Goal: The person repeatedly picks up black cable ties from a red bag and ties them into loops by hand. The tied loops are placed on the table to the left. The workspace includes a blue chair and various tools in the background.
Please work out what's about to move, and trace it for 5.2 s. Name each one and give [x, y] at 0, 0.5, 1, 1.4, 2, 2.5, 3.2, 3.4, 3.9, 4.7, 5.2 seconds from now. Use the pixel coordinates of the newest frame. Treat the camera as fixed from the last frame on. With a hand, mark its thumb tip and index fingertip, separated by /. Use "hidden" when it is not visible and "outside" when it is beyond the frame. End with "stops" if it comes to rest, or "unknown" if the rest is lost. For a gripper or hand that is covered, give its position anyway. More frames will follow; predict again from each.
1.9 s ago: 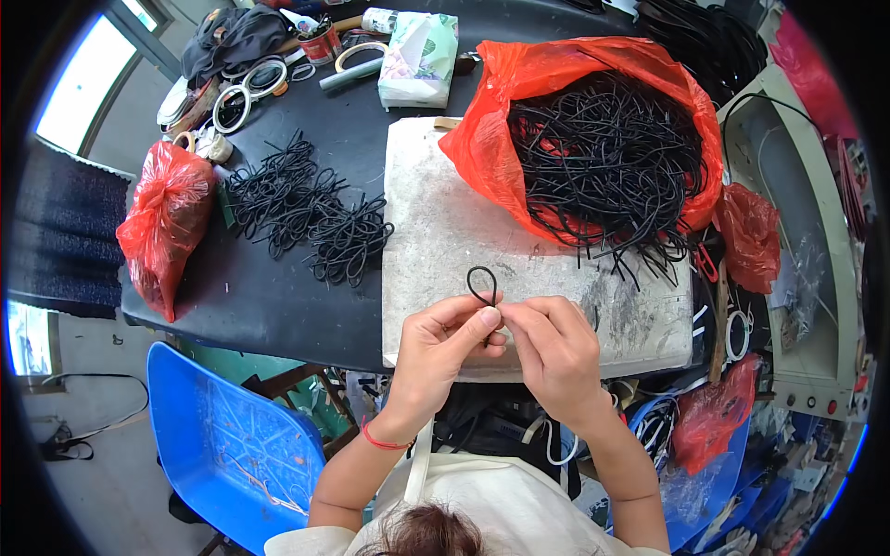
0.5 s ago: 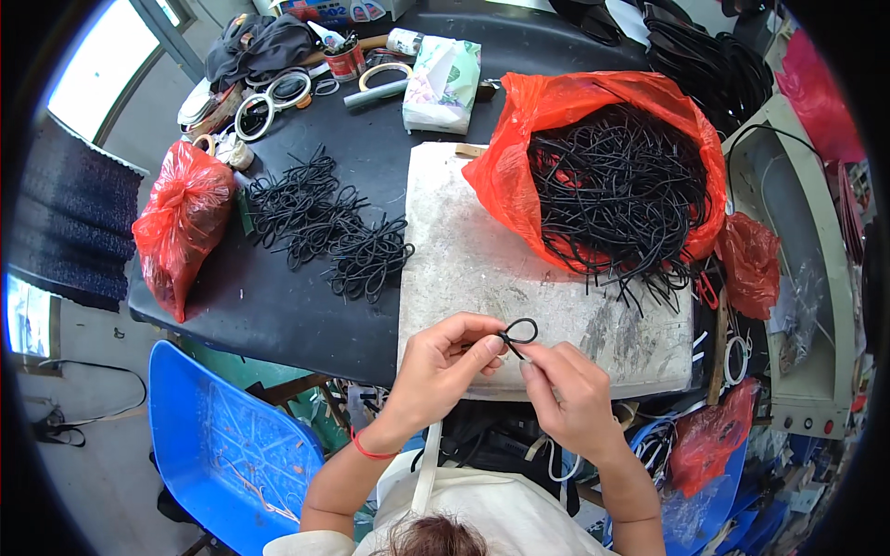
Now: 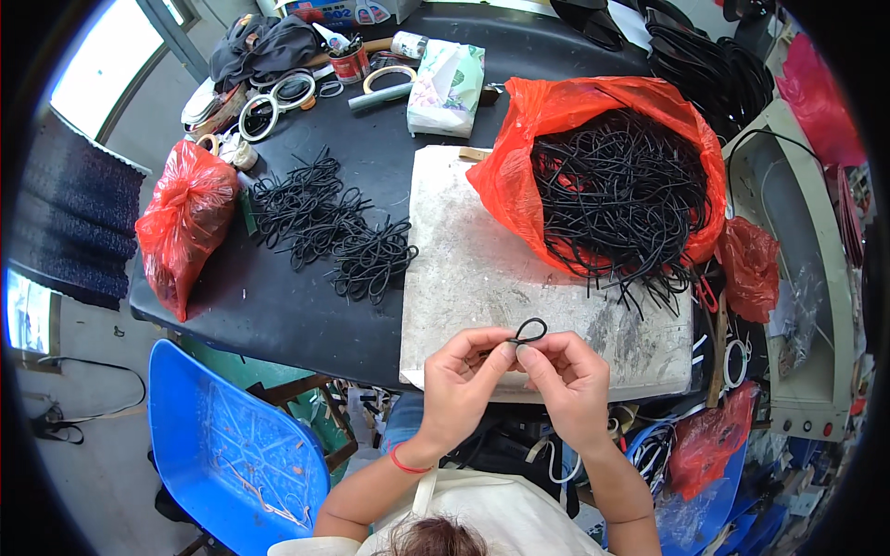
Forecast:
black cord: [517, 339] [525, 372] [529, 372] [532, 364] [536, 366] [537, 345] [527, 346] [534, 349] [540, 363] [535, 360] [529, 347]
left hand: [512, 350]/[512, 332] [519, 381]/[519, 364] [527, 385]/[521, 371] [527, 380]/[522, 366] [527, 379]/[524, 366] [528, 359]/[529, 350] [523, 350]/[523, 354] [530, 355]/[532, 357] [534, 372]/[534, 357] [528, 366]/[532, 361] [515, 362]/[511, 347]
right hand: [524, 355]/[528, 340] [534, 341]/[539, 333] [537, 351]/[536, 355] [536, 339]/[545, 360] [542, 335]/[544, 353] [537, 324]/[546, 347] [537, 359]/[534, 348] [549, 358]/[540, 356] [543, 341]/[555, 360] [541, 349]/[540, 355] [542, 331]/[552, 341]

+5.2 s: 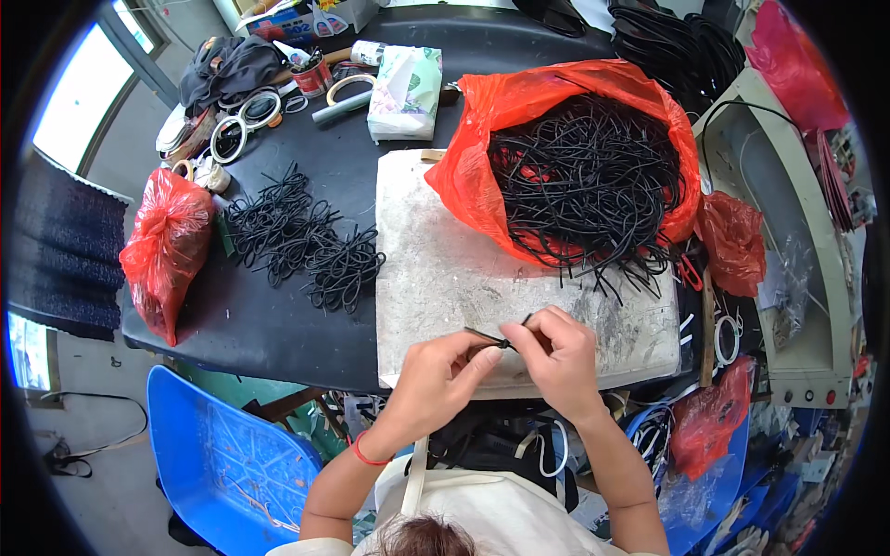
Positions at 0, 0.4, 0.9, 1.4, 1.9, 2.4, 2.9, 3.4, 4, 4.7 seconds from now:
black cord: [503, 343] [510, 338] [516, 333] [414, 279] hidden hidden hidden hidden hidden hidden
black cord: hidden hidden hidden hidden hidden [489, 335] [466, 300] [436, 326] [465, 324] [491, 335]
left hand: [491, 359]/[486, 344] [493, 357]/[497, 340] [504, 343]/[510, 329] [406, 286]/[405, 274] [485, 325]/[491, 311] [461, 347]/[470, 335] [459, 326]/[477, 324] [436, 316]/[448, 318] [463, 339]/[471, 337] [477, 348]/[482, 326]
right hand: [515, 326]/[527, 335] [528, 355]/[529, 342] [520, 355]/[529, 346] [560, 334]/[560, 319] [553, 293]/[555, 283] [512, 343]/[502, 320] [501, 329]/[494, 308] [511, 345]/[507, 326] [529, 355]/[516, 339] [500, 376]/[490, 361]

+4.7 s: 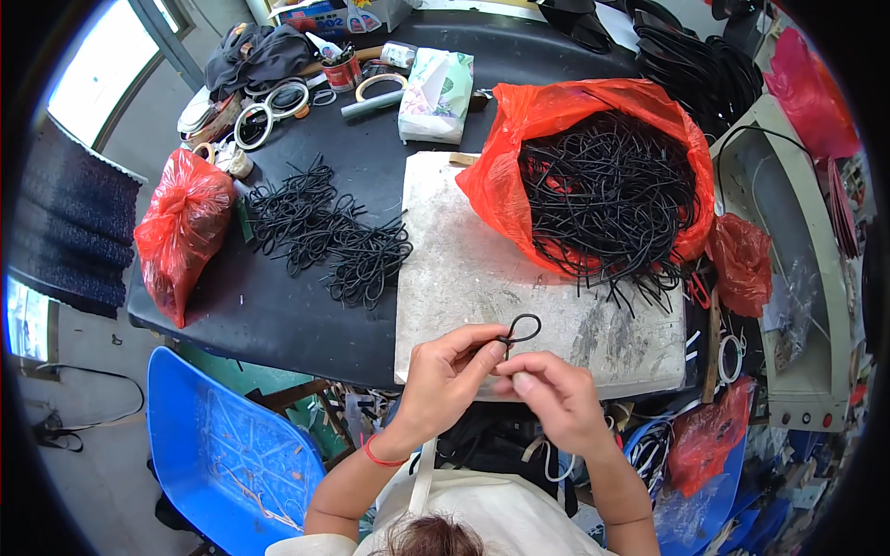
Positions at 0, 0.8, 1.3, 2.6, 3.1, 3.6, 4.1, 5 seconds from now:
black cord: [512, 338] [518, 355] [517, 360] [531, 348] [533, 346] [519, 348] [526, 336] [529, 369]
left hand: [498, 349]/[503, 328] [505, 372]/[496, 324] [519, 369]/[517, 347] [524, 366]/[523, 353] [529, 359]/[527, 350] [517, 353]/[509, 357] [519, 344]/[518, 336] [526, 369]/[534, 368]
right hand: [518, 378]/[509, 363] [514, 347]/[525, 348] [529, 332]/[531, 333] [533, 317]/[540, 334] [529, 313]/[528, 323] [526, 331]/[540, 353] [540, 317]/[537, 334] [536, 323]/[523, 344]

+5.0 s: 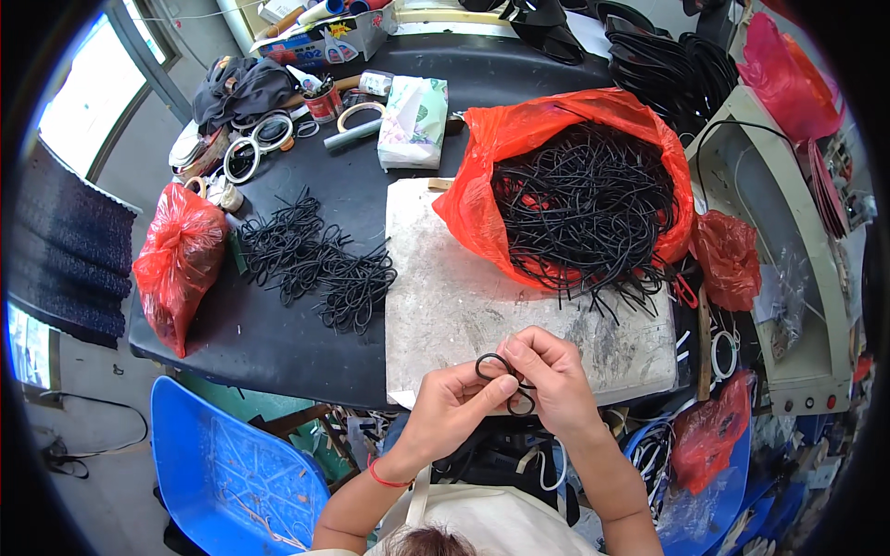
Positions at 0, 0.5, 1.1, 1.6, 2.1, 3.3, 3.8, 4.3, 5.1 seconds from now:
black cord: [512, 382] [495, 352] [504, 356] [509, 361] [516, 372] [518, 369] [511, 368] [493, 350] [501, 361]
left hand: [509, 382]/[518, 381] [490, 356]/[498, 355] [498, 364]/[499, 361] [503, 372]/[506, 363] [510, 383]/[511, 373] [510, 377]/[509, 367] [505, 369]/[505, 371] [430, 350]/[427, 336] [488, 368]/[491, 353]
right hand: [515, 338]/[505, 359] [526, 336]/[519, 324] [515, 366]/[509, 355] [520, 344]/[519, 343] [534, 343]/[531, 354] [521, 342]/[527, 350] [518, 355]/[518, 363] [552, 341]/[552, 334] [513, 364]/[521, 356]

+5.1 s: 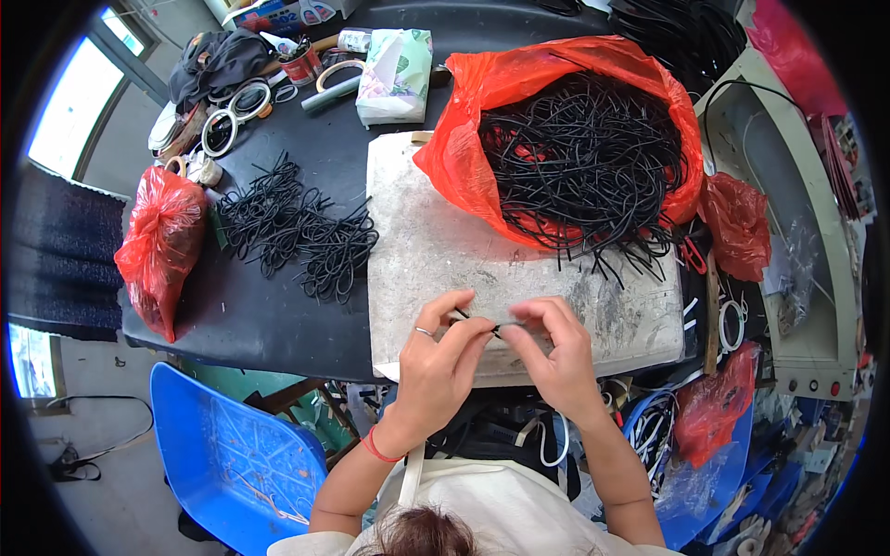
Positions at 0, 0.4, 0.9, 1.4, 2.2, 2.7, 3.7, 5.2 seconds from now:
left hand: [481, 337]/[483, 320] [480, 348]/[482, 322] [475, 340]/[485, 324] [480, 347]/[488, 333] [475, 336]/[483, 319] [477, 330]/[486, 325] [492, 354]/[487, 334] [479, 326]/[479, 320]
right hand: [508, 332]/[517, 323] [509, 332]/[510, 334] [510, 335]/[516, 337] [510, 337]/[511, 332] [508, 330]/[516, 310] [501, 335]/[502, 321] [498, 315]/[503, 335] [500, 321]/[512, 332]

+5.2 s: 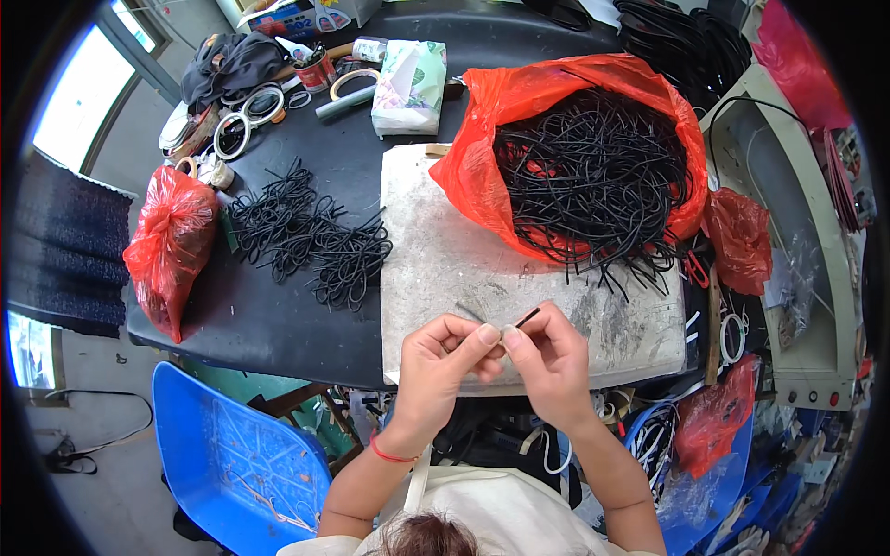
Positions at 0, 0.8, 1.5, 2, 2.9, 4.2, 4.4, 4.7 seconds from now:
black cord: [501, 331] [504, 334] [499, 338] [500, 333] [500, 329] [498, 351] [438, 317] hidden
left hand: [490, 336]/[489, 330] [460, 342]/[469, 328] [470, 341]/[464, 315] [484, 341]/[493, 325] [490, 339]/[497, 319] [484, 353]/[498, 342] [426, 316]/[433, 309] [378, 275]/[359, 256]
right hand: [510, 331]/[521, 342] [528, 326]/[517, 329] [527, 339]/[522, 328] [522, 350]/[526, 336] [550, 342]/[550, 335] [518, 338]/[512, 346] [535, 323]/[533, 320] [556, 253]/[560, 243]

